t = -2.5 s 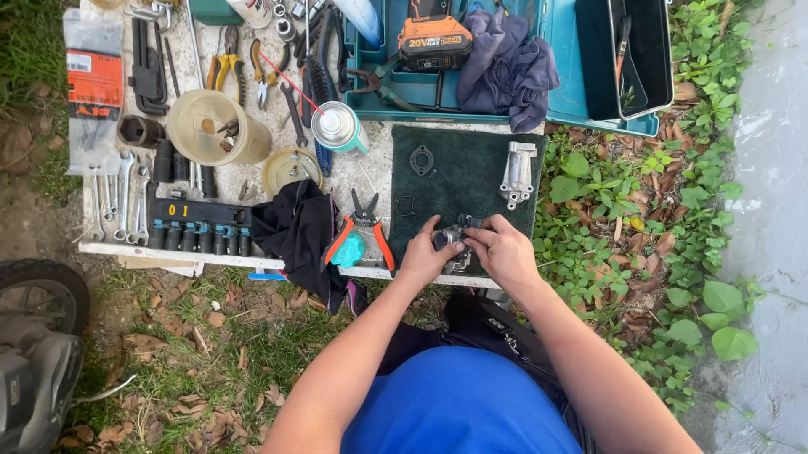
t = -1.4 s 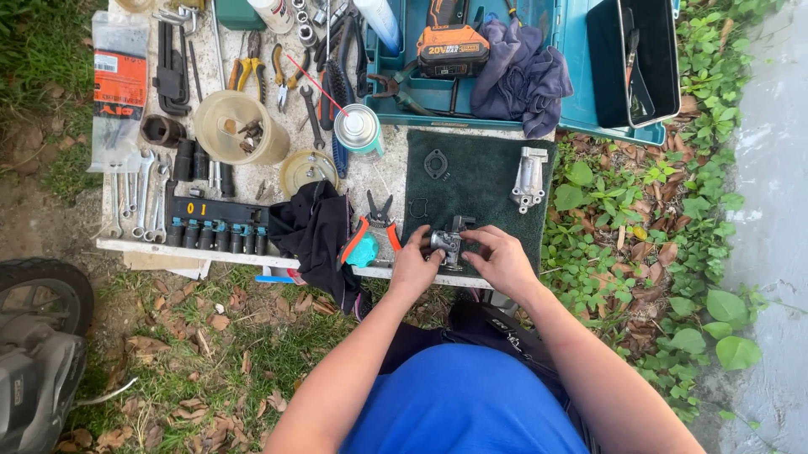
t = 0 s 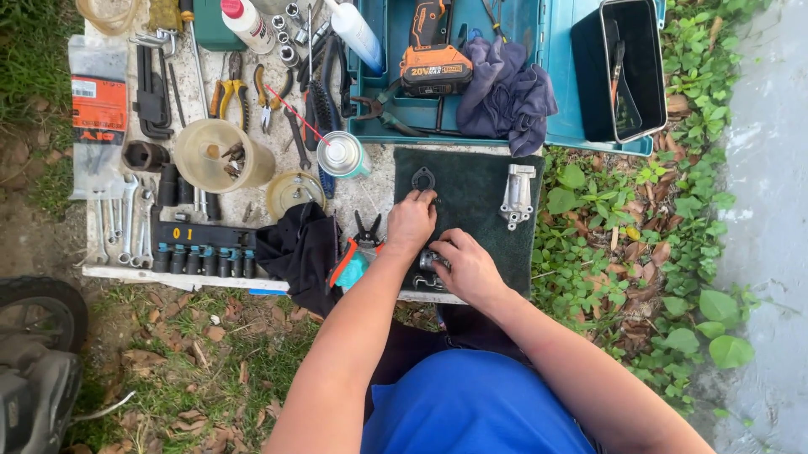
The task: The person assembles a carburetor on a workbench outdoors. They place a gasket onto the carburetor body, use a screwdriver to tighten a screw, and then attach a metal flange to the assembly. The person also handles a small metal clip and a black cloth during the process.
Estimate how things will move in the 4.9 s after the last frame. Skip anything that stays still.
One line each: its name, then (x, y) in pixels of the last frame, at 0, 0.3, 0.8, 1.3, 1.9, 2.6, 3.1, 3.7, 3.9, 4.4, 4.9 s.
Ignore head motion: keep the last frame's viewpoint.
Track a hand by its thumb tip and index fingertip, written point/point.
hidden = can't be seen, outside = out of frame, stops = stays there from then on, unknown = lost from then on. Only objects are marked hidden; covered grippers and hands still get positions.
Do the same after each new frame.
small adjustment screw: hidden hidden hidden hidden (447, 266) (431, 282) (432, 281) (439, 309) (439, 307) (462, 253) (451, 255)
small black coil spring: hidden hidden hidden hidden hidden (389, 310) (409, 295) (431, 320) (432, 318) (458, 254) hidden
left hand: (434, 207)/(436, 196) (433, 207)/(436, 198) (402, 250)/(403, 244) (409, 255)/(412, 251) (402, 275)/(406, 265) (411, 289)/(414, 280) (418, 291)/(422, 281) (428, 314)/(432, 308) (428, 312)/(433, 306) (406, 261)/(407, 245) (422, 264)/(417, 247)
right hand: (435, 264)/(431, 248) (436, 266)/(436, 247) (426, 261)/(429, 256) (428, 258)/(430, 261) (451, 272)/(451, 258) (436, 290)/(438, 274) (435, 288)/(436, 275) (442, 313)/(442, 300) (443, 320)/(444, 302) (472, 259)/(469, 250) (456, 256)/(452, 251)

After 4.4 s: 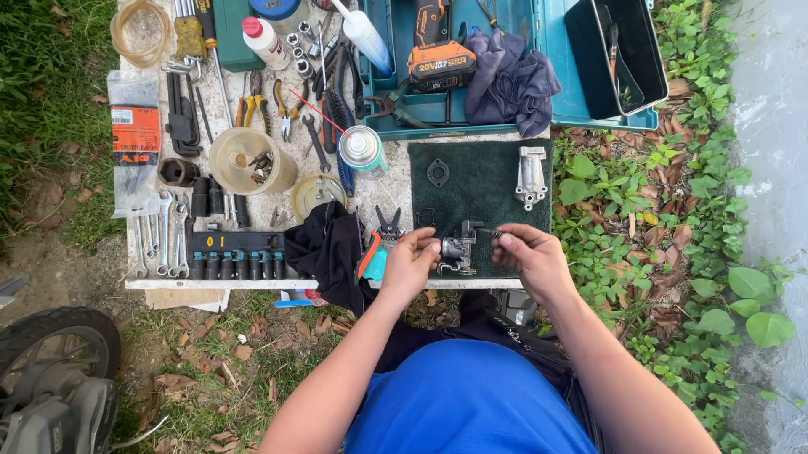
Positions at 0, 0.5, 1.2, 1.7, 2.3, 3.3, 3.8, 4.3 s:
metal carburetor body: (457, 248) (464, 248) (478, 246) (499, 236) (515, 248) (451, 276) (473, 279) (473, 272)
small adjustment screw: (490, 232) (477, 239) (495, 238) (512, 236) (536, 249) (502, 304) (500, 298) (495, 298)
small black coil spring: (487, 231) hidden hidden (511, 236) (535, 249) (502, 304) (500, 298) (496, 296)
left hand: (435, 248)/(434, 233) (448, 256)/(441, 240) (479, 263)/(456, 239) (509, 260)/(463, 226) (503, 281)/(477, 209) (461, 292)/(433, 186) (482, 295)/(438, 201) (477, 290)/(429, 215)
right hand: (500, 237)/(496, 229) (482, 239)/(478, 235) (502, 236)/(497, 232) (521, 235)/(516, 231) (542, 250)/(533, 244) (517, 306)/(507, 297) (516, 291)/(499, 278) (509, 291)/(496, 285)

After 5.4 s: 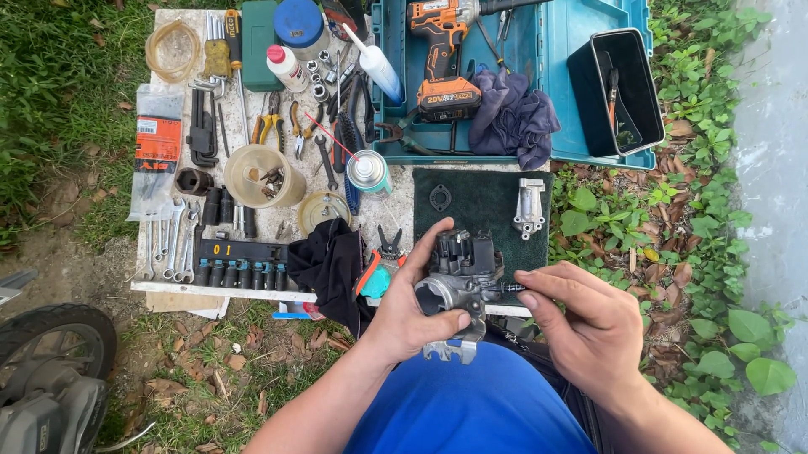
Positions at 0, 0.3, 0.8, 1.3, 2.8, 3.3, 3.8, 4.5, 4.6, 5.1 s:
metal carburetor body: (461, 288) (460, 288) (459, 288) (462, 291) (456, 283) (459, 279) (458, 291) (418, 302) (406, 306) (345, 313)
small adjustment screw: (513, 288) (499, 288) (490, 289) (490, 293) (486, 293) (489, 288) hidden hidden hidden hidden
small black coil spring: (511, 288) (498, 288) (488, 289) (489, 293) hidden hidden hidden hidden hidden hidden
left hand: (470, 314)/(453, 221) (471, 316)/(452, 221) (468, 316)/(450, 221) (471, 318)/(450, 225) (467, 309)/(437, 224) (470, 306)/(444, 220) (468, 318)/(442, 239) (429, 322)/(402, 263) (414, 320)/(387, 265) (352, 324)/(330, 277)
right hand: (520, 292)/(517, 278) (507, 293)/(503, 277) (496, 297)/(493, 279) (496, 300)/(499, 289) (492, 295)/(491, 288) (498, 285)/(495, 303) (490, 285)/(494, 288) (433, 286)/(438, 299) (434, 277)/(433, 283) (366, 250)/(357, 239)

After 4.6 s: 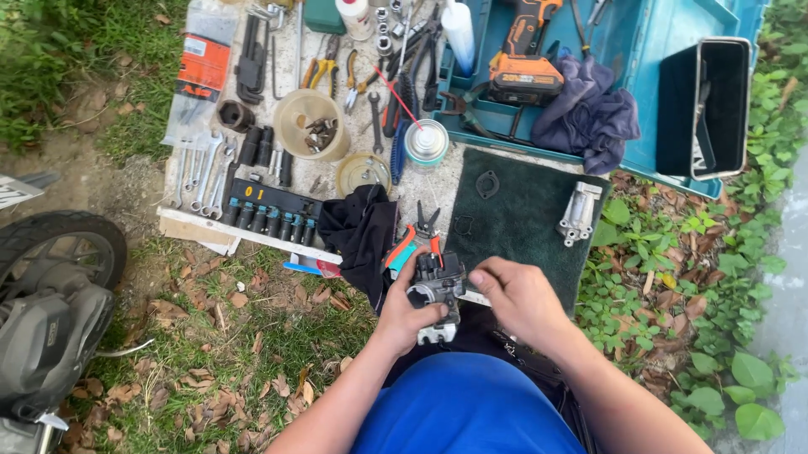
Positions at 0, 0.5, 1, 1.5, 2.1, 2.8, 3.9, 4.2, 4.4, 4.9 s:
metal carburetor body: (437, 293) (374, 287) (307, 294) (306, 290) (329, 284) (470, 247) (473, 255) (460, 260) (457, 262) (446, 263)
long orange and black screwdriver: (399, 73) (399, 73) (399, 73) (401, 64) (352, 80) (638, 306) (639, 302) (630, 306) (626, 304) (610, 296)
left hand: (443, 309)/(424, 247) (380, 301)/(363, 246) (306, 308)/(306, 255) (305, 300)/(306, 248) (327, 296)/(325, 240) (473, 266)/(464, 188) (475, 279)/(472, 197) (462, 285)/(465, 201) (460, 285)/(462, 202) (451, 284)/(444, 205)
right hand: (477, 271)/(473, 277) (406, 227)/(399, 214) (377, 128)/(382, 119) (373, 125)/(378, 104) (367, 149)/(355, 139) (742, 360)/(747, 332) (749, 356)/(756, 326) (735, 355)/(746, 335) (723, 356)/(738, 335) (701, 345)/(731, 316)

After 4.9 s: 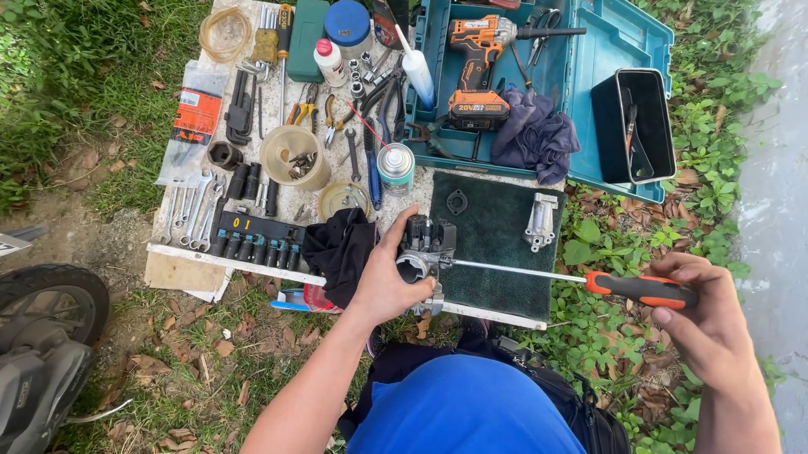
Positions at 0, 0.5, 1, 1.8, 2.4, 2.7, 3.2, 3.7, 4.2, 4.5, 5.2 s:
long orange and black screwdriver: (576, 279) (568, 280) (567, 274) (564, 269) (567, 267) (568, 266) (567, 270) (564, 274) (559, 270) stops
right hand: (661, 313)/(680, 282) (654, 308)/(661, 268) (650, 296)/(657, 258) (644, 296)/(646, 253) (652, 262)/(638, 260) (646, 282)/(648, 257) (648, 279)/(642, 257) (648, 263)/(623, 270) (638, 277)/(625, 253) (642, 252)/(618, 257) (643, 250)/(625, 257)

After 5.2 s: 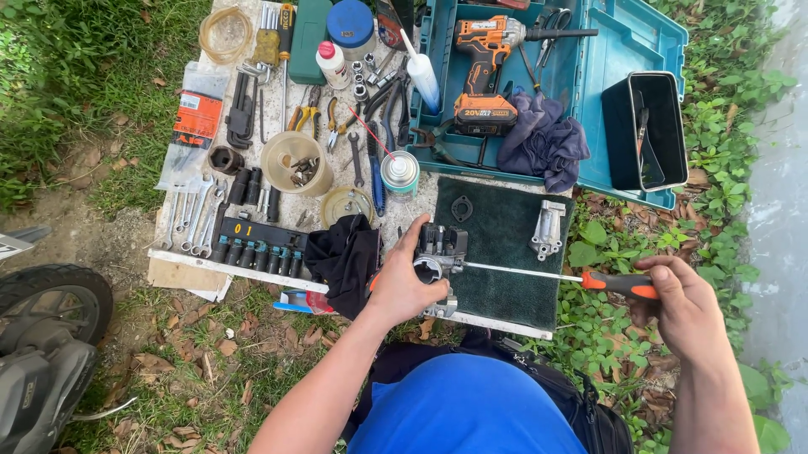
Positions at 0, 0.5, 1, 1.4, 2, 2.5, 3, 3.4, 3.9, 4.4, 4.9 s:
metal carburetor body: (439, 264) (440, 264) (426, 269) (348, 292) (272, 305) (372, 267) (438, 259) (434, 262) (409, 267) (405, 278) (347, 290)
long orange and black screwdriver: (572, 279) (572, 281) (558, 278) (571, 251) (419, 265) (511, 292) (579, 293) (567, 290) (539, 283) (536, 292) (532, 282)
left hand: (444, 282)/(429, 214) (446, 282)/(431, 215) (433, 285)/(417, 219) (360, 307)/(338, 249) (280, 323)/(260, 262) (380, 282)/(370, 221) (443, 275)/(436, 210) (439, 279)/(432, 213) (414, 286)/(407, 220) (408, 297)/(403, 233) (356, 302)/(334, 250)
right hand: (657, 264)/(638, 270) (652, 285)/(635, 267) (631, 286)/(626, 266) (633, 291)/(603, 261) (455, 286)/(452, 269) (557, 318)/(553, 292) (636, 332)/(643, 285) (640, 310)/(631, 285) (609, 308)/(607, 275) (602, 317)/(599, 288) (590, 315)/(572, 284)

